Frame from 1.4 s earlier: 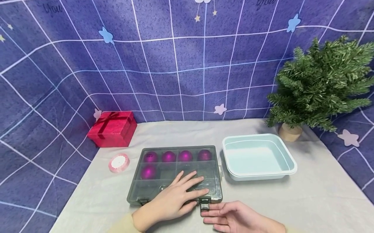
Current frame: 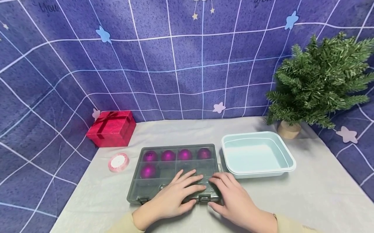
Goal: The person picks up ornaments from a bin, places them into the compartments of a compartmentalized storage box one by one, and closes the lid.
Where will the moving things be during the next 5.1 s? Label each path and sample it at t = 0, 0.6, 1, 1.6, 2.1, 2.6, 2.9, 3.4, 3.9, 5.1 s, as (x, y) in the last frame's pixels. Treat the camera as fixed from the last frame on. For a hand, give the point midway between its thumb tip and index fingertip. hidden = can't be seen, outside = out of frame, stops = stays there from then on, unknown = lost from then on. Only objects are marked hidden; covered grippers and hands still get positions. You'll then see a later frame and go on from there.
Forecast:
left hand: (197, 195) (197, 195) (197, 195) (157, 179) (133, 179) stops
right hand: (205, 191) (202, 189) (201, 190) (203, 189) (204, 189) (203, 188) (187, 200) (156, 220) (147, 216) (146, 216)

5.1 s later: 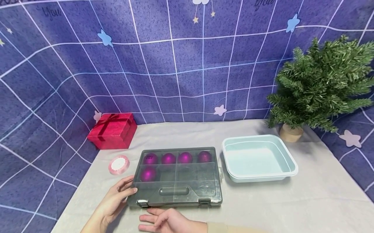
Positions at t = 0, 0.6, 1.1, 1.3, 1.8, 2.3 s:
right hand: (146, 219) (143, 220) (140, 214) (138, 209) (139, 201) (139, 199)

